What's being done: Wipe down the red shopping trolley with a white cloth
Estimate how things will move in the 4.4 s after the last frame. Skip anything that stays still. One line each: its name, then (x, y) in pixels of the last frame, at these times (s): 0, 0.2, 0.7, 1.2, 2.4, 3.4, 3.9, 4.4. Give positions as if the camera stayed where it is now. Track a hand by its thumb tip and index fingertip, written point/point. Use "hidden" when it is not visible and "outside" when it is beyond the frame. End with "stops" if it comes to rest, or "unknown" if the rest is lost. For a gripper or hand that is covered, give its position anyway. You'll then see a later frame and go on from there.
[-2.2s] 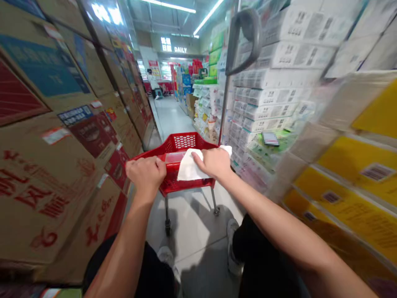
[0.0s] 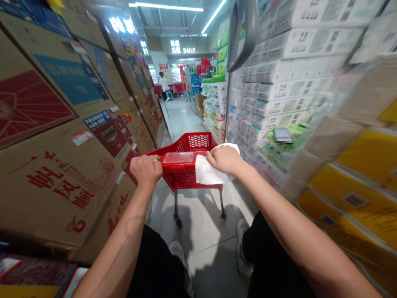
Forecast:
red shopping trolley: (188, 163) (187, 164) (187, 163) (185, 163) (182, 159) (186, 169) (180, 171) (180, 171)
white cloth: (211, 168) (219, 161) (205, 170) (202, 167) (225, 156) (230, 158) (213, 163) (209, 165)
left hand: (157, 161)/(160, 161) (157, 161)/(160, 161) (159, 161)/(161, 161) (158, 161)/(160, 161) (191, 167)/(192, 161) (142, 166)/(144, 172) (210, 170)/(202, 157) (207, 167)/(205, 159)
right hand: (206, 154)/(213, 162) (200, 156)/(204, 161) (202, 151)/(207, 158) (204, 152)/(209, 159) (230, 155)/(229, 151) (235, 143)/(231, 144) (220, 148)/(213, 147) (215, 152)/(216, 157)

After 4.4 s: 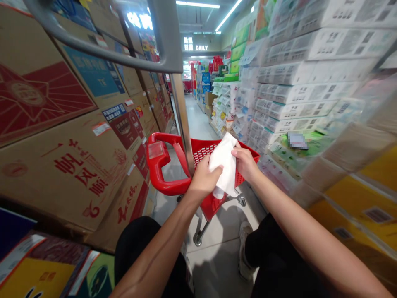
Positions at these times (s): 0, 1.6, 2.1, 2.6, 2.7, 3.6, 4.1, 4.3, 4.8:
white cloth: (225, 165) hidden (235, 178) (216, 179) (210, 179) (218, 178) (212, 183) (240, 176) (192, 180)
left hand: (222, 166)/(220, 158) (220, 166)/(201, 146) (186, 143)/(182, 162) (160, 135)/(168, 151) (160, 135)/(167, 150) (165, 133)/(171, 148) (159, 132)/(165, 150) (155, 132)/(162, 148) (158, 132)/(165, 148)

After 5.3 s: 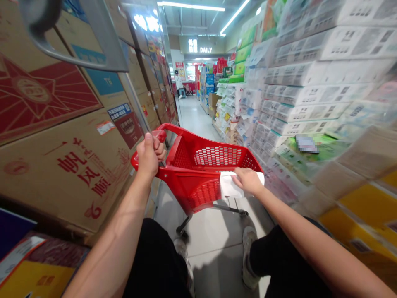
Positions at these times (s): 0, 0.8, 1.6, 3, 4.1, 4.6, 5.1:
red shopping trolley: (198, 168) (200, 168) (202, 166) (197, 169) (204, 166) (207, 165) (208, 165)
white cloth: (234, 184) (223, 185) (196, 187) (236, 184) (225, 178) (214, 178) (214, 179)
left hand: (149, 131)/(155, 148) (156, 131)/(162, 148) (158, 134)/(165, 150) (150, 131)/(156, 149) (172, 129)/(176, 145) (173, 130)/(178, 146) (181, 130)/(184, 146)
right hand: (231, 177)/(234, 176) (219, 174)/(223, 174) (194, 175)/(199, 173) (233, 174)/(240, 174) (221, 164)/(224, 169) (214, 163)/(216, 169) (212, 162)/(213, 168)

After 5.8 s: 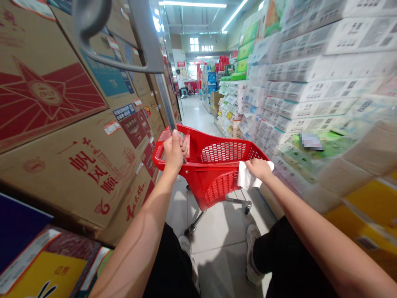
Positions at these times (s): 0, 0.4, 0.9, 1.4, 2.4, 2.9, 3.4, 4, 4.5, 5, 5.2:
red shopping trolley: (211, 166) (216, 162) (213, 163) (219, 161) (206, 160) (192, 161) (191, 166) (208, 160) stops
white cloth: (249, 175) (203, 178) (253, 175) (211, 176) (241, 183) (203, 200) (203, 207) (202, 200) (213, 202) (212, 198) (208, 197)
left hand: (176, 130)/(180, 145) (177, 129)/(182, 145) (178, 125)/(183, 142) (180, 125)/(185, 141) (171, 137)/(152, 130) (181, 168)/(162, 158) (175, 163)/(167, 151) (194, 167)/(192, 157) (195, 165)/(196, 156) (191, 165)/(192, 154) (192, 165)/(193, 154)
right hand: (246, 162)/(249, 169) (200, 161)/(202, 168) (252, 161)/(255, 168) (204, 166)/(212, 165) (235, 175)/(241, 174) (204, 202)/(210, 194) (206, 203)/(216, 198) (190, 200)/(200, 195) (210, 195)/(218, 190) (214, 192)/(223, 187) (206, 192)/(210, 189)

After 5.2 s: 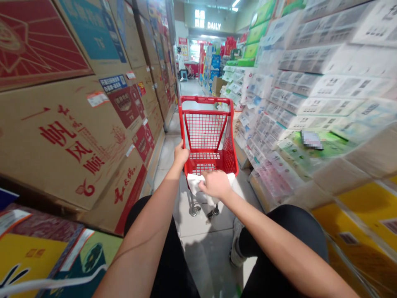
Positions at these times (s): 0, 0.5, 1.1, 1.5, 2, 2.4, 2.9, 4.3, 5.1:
red shopping trolley: (208, 146) (206, 146) (206, 146) (206, 148) (209, 149) (215, 152) (216, 150) (203, 147) (205, 150)
white cloth: (203, 185) (207, 186) (197, 184) (215, 188) (204, 191) (201, 195) (219, 192) (204, 190) (207, 194)
left hand: (189, 151)/(190, 140) (188, 152)/(189, 139) (189, 152)/(189, 140) (188, 154)/(189, 140) (186, 155)/(189, 141) (192, 159)/(195, 144) (195, 156)/(196, 143) (182, 155)/(183, 140) (184, 158)/(184, 143)
right hand: (201, 180)/(206, 178) (209, 181)/(218, 177) (191, 179)/(204, 180) (217, 182)/(226, 177) (205, 190)/(209, 185) (193, 191)/(199, 189) (207, 190)/(216, 188) (204, 185)/(213, 183) (207, 188)/(216, 186)

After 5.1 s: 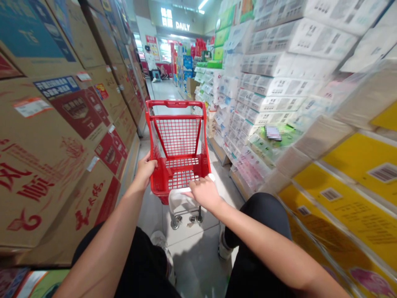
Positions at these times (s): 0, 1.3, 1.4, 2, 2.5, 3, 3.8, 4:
red shopping trolley: (179, 154) (184, 154) (183, 154) (186, 155) (184, 157) (185, 154) (180, 159) (179, 162)
white cloth: (184, 198) (177, 196) (177, 201) (182, 196) (184, 204) (186, 193) (189, 205) (193, 205)
left hand: (158, 165)/(157, 149) (163, 165)/(164, 151) (160, 166)/(161, 151) (165, 164)/(168, 154) (161, 167)/(162, 152) (165, 162)/(165, 149) (148, 168)/(154, 149) (148, 167)/(155, 150)
right hand: (184, 193)/(193, 189) (170, 199)/(176, 194) (176, 199)/(181, 195) (167, 199)/(175, 196) (184, 200)/(191, 197) (177, 195)/(184, 190) (194, 205)/(196, 194) (197, 192)/(199, 182)

